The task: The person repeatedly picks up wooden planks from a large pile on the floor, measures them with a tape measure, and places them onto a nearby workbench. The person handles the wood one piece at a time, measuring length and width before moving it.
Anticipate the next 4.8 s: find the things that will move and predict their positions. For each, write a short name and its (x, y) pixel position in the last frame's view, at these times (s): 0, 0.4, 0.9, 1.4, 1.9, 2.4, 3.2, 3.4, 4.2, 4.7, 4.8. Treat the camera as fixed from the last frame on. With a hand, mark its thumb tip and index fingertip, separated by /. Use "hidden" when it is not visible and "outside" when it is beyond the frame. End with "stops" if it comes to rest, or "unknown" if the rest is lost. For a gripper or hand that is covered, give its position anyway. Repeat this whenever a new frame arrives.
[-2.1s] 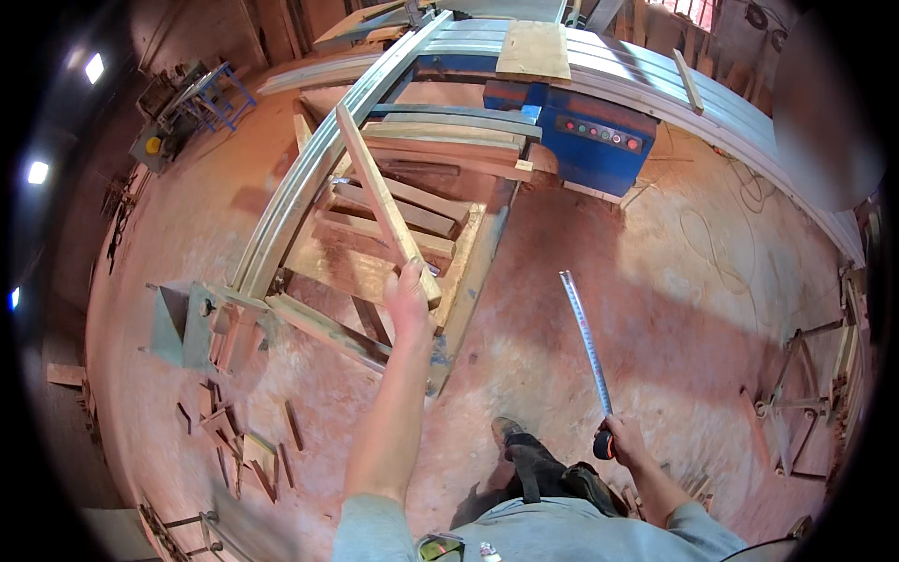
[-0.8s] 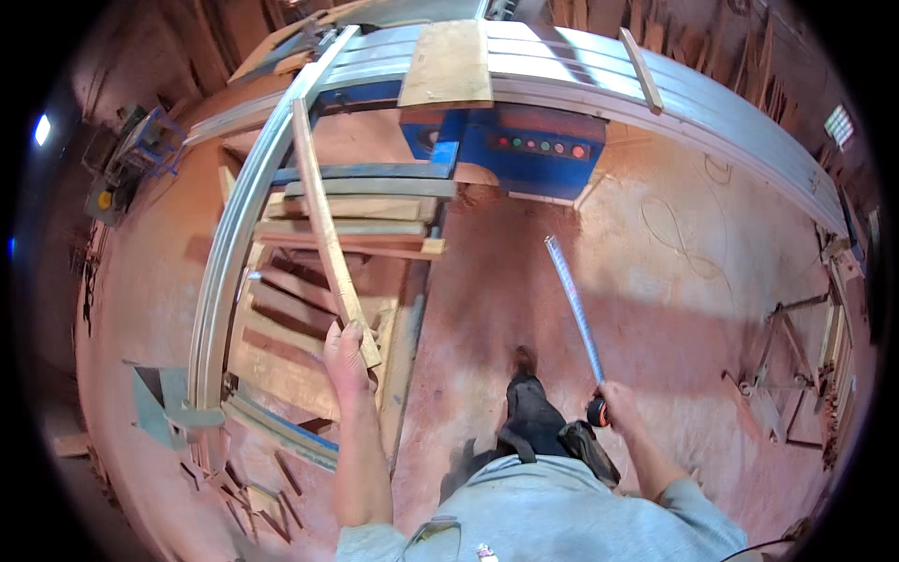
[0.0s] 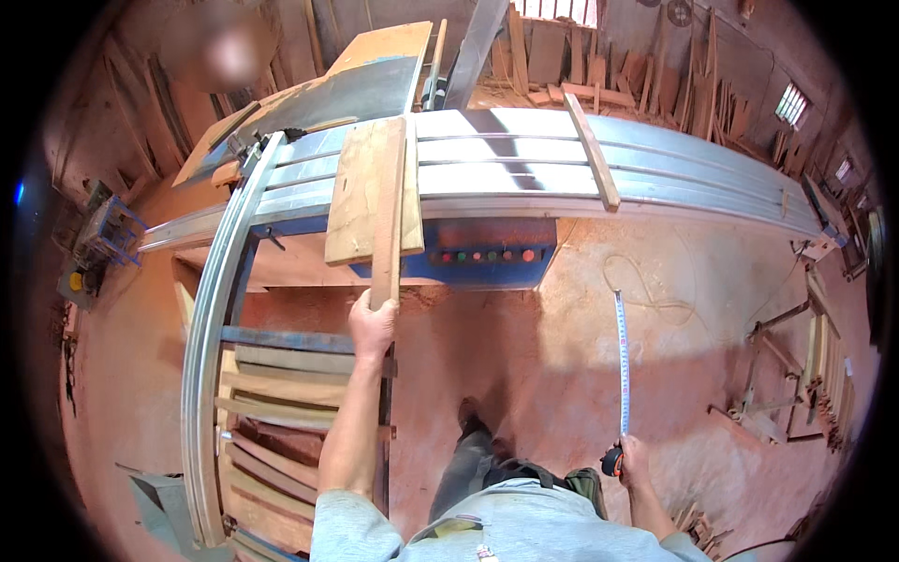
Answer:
black and orange tape measure: (612, 461) (614, 437) (594, 337) (500, 464) outside outside outside outside outside outside outside
long light wooden plank: (389, 211) (435, 166) (435, 184) (435, 184) hidden hidden hidden hidden hidden hidden hidden
left hand: (393, 301)/(390, 291) (468, 230)/(452, 228) (489, 396)/(467, 380) outside outside outside outside outside outside outside outside
right hand: (622, 437)/(615, 446) (624, 409)/(618, 419) (588, 307)/(587, 324) (459, 459)/(471, 464) outside outside outside outside outside outside outside

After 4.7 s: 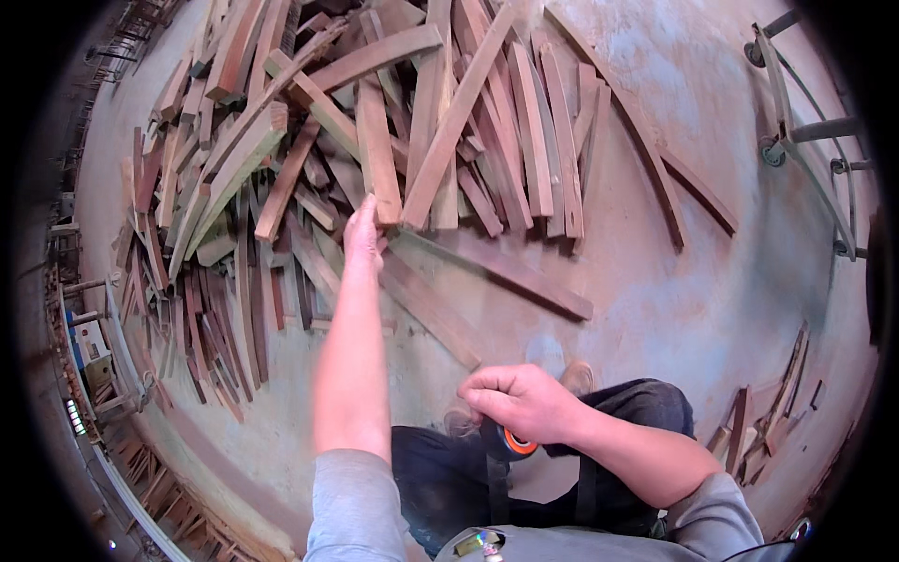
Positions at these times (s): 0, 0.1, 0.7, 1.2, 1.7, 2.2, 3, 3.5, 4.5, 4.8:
black and orange tape measure: (511, 440) (516, 423) (494, 378) (492, 370) (491, 357) (469, 330) (488, 332) (536, 324) (444, 382) (434, 402)
short tan wooden plank: (377, 152) (382, 148) (395, 207) (394, 239) (416, 229) (432, 228) (365, 224) (238, 267) (333, 235) (305, 249)
left hand: (373, 198)/(378, 204) (384, 192)/(386, 194) (421, 272)/(403, 267) (395, 323)/(396, 307) (414, 339)/(425, 309) (417, 342)/(439, 304) (348, 348)/(384, 299) (301, 342)/(301, 305) (352, 325)/(391, 289) (337, 330)/(368, 283)
right hand: (475, 392)/(468, 400) (479, 383)/(474, 389) (462, 334)/(462, 347) (459, 341)/(465, 351) (454, 355)/(452, 326) (458, 361)/(452, 279) (485, 366)/(479, 316) (505, 292)/(510, 312) (414, 341)/(413, 365) (405, 363)/(407, 385)

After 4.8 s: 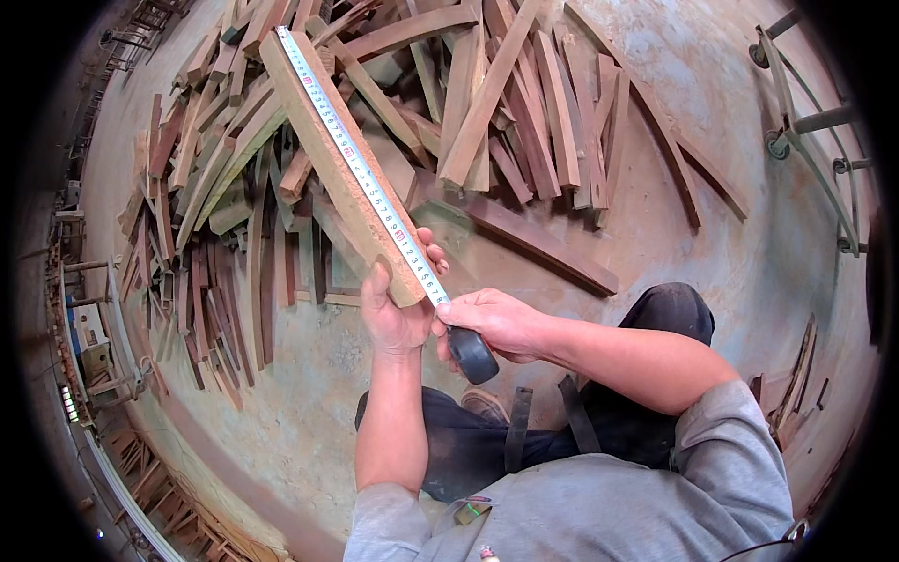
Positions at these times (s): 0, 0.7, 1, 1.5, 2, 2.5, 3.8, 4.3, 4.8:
black and orange tape measure: (472, 354) (555, 247) (571, 236) (582, 222) (588, 210) (592, 214) (544, 237) (565, 212) (590, 217)
short tan wooden plank: (344, 171) (326, 168) (327, 168) (310, 176) (309, 186) (305, 196) (505, 166) (215, 286) (342, 447)
left hand: (369, 265)/(404, 223) (361, 282)/(353, 256) (347, 288)/(349, 257) (329, 299)/(337, 270) (330, 301)/(338, 272) (335, 305)/(339, 273) (477, 289)/(453, 265) (298, 338)/(296, 325) (386, 447)/(384, 449)
right hand: (441, 309)/(441, 337) (531, 207)/(537, 226) (549, 205)/(553, 216) (565, 198)/(569, 199) (575, 193)/(577, 189) (578, 194)/(581, 190) (529, 176)/(517, 194) (564, 146)/(535, 160) (571, 169)/(562, 180)

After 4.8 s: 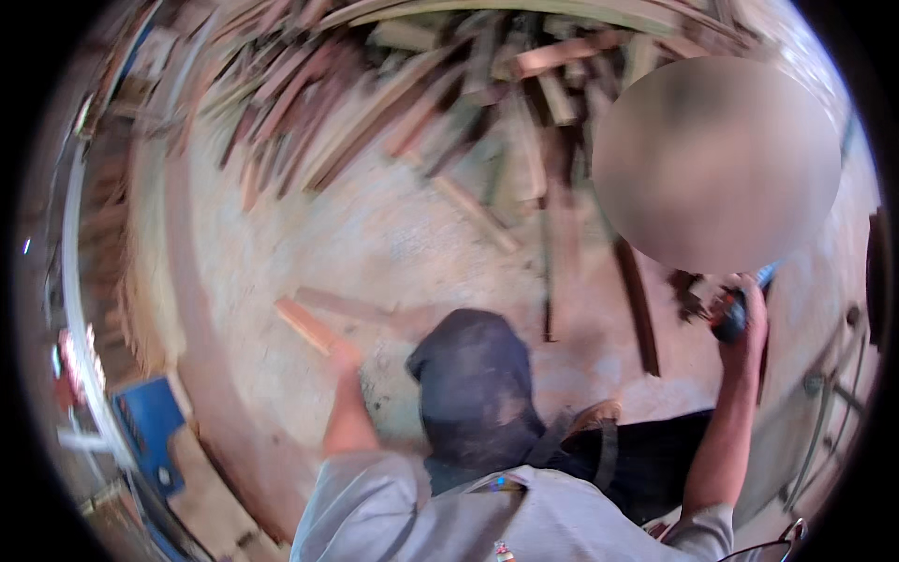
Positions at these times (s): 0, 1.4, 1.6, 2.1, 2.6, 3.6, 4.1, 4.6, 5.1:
black and orange tape measure: (728, 315) (726, 358) (711, 337) (694, 314) (702, 327) (731, 340) (753, 337) (760, 326) (729, 319)
short tan wooden plank: (312, 327) (292, 311) stops
thin reddish-brown wooden plank: hidden (449, 195) (414, 255) (337, 299) (319, 290) stops
cigarette butt: hidden hidden hidden hidden hidden (574, 382) (599, 249) (580, 267) (634, 286)
left hand: (346, 352)/(341, 351) (436, 276)/(433, 262) (392, 337)/(410, 328) (362, 355)/(363, 353) (342, 326)/(332, 333) (571, 373)/(570, 358) (596, 248)/(595, 243) (580, 269)/(576, 267) (633, 293)/(631, 290)
right hand: (746, 274)/(729, 274) (757, 309)/(736, 324) (737, 283)/(721, 301) (711, 267)/(698, 277) (722, 285)/(708, 293) (761, 288)/(740, 300) (776, 284)/(757, 290) (789, 283)/(771, 283) (751, 277)/(734, 284)

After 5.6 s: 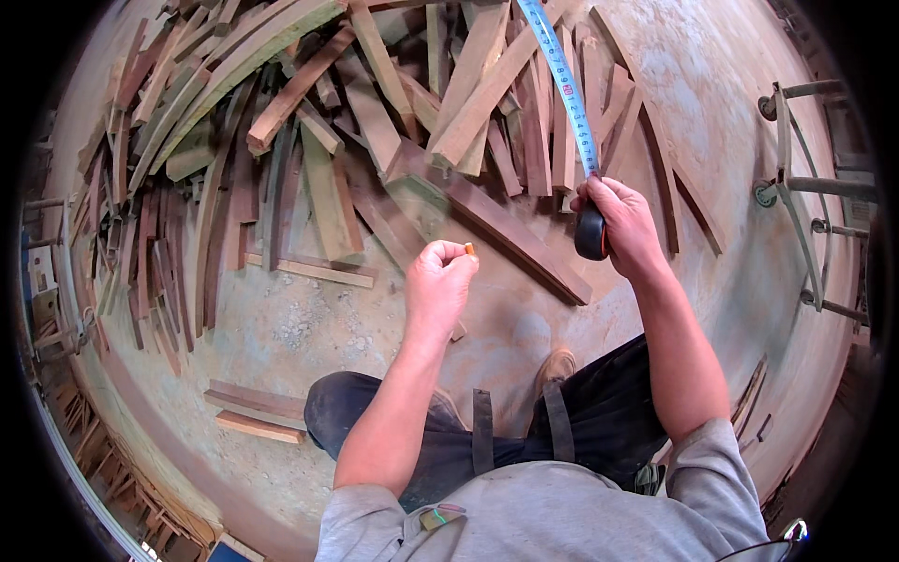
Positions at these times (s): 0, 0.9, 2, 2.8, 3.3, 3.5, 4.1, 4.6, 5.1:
black and orange tape measure: (591, 232) (593, 221) (507, 407) hidden hidden hidden hidden hidden hidden
cigarette butt: (469, 250) (395, 221) hidden hidden hidden hidden hidden hidden hidden
left hand: (470, 258)/(468, 252) (391, 222)/(391, 215) (377, 375)/(376, 356) (240, 472)/(247, 472) outside unknown
right hand: (591, 175)/(577, 197) (597, 157)/(579, 177) (505, 356)/(493, 367) unknown

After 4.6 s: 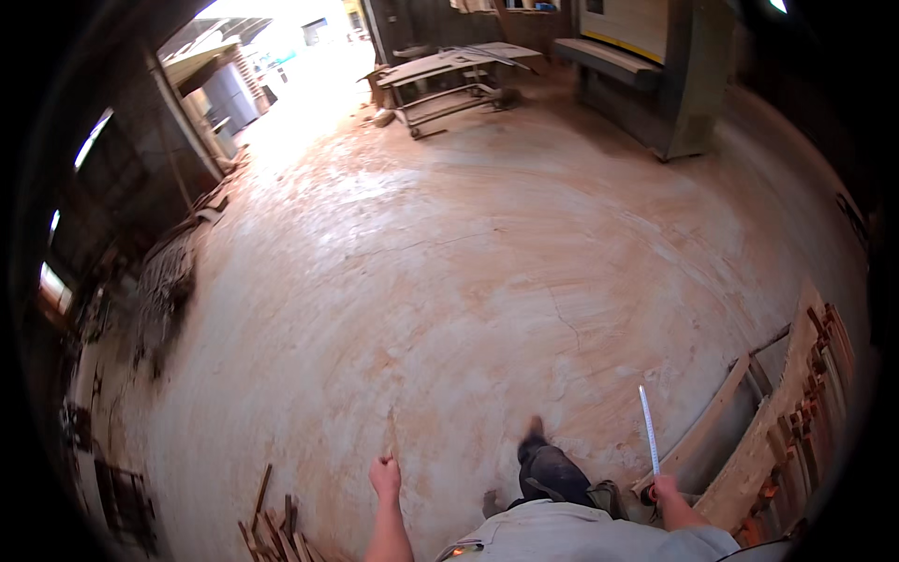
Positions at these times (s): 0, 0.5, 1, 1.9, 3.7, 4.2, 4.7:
black and orange tape measure: (649, 493) (602, 314) (565, 242) (515, 153) (390, 265) (399, 404) (439, 551)
left hand: (392, 462)/(390, 462) (387, 384)/(388, 388) (390, 228)/(391, 232) (396, 135)/(396, 138) (583, 266)/(587, 267) (586, 442)/(590, 446) outside
right hand: (652, 474)/(649, 482) (598, 296)/(596, 304) (566, 232)/(565, 239) (523, 147)/(520, 151) (384, 276)/(388, 269) (401, 422)/(404, 412) outside/(439, 558)

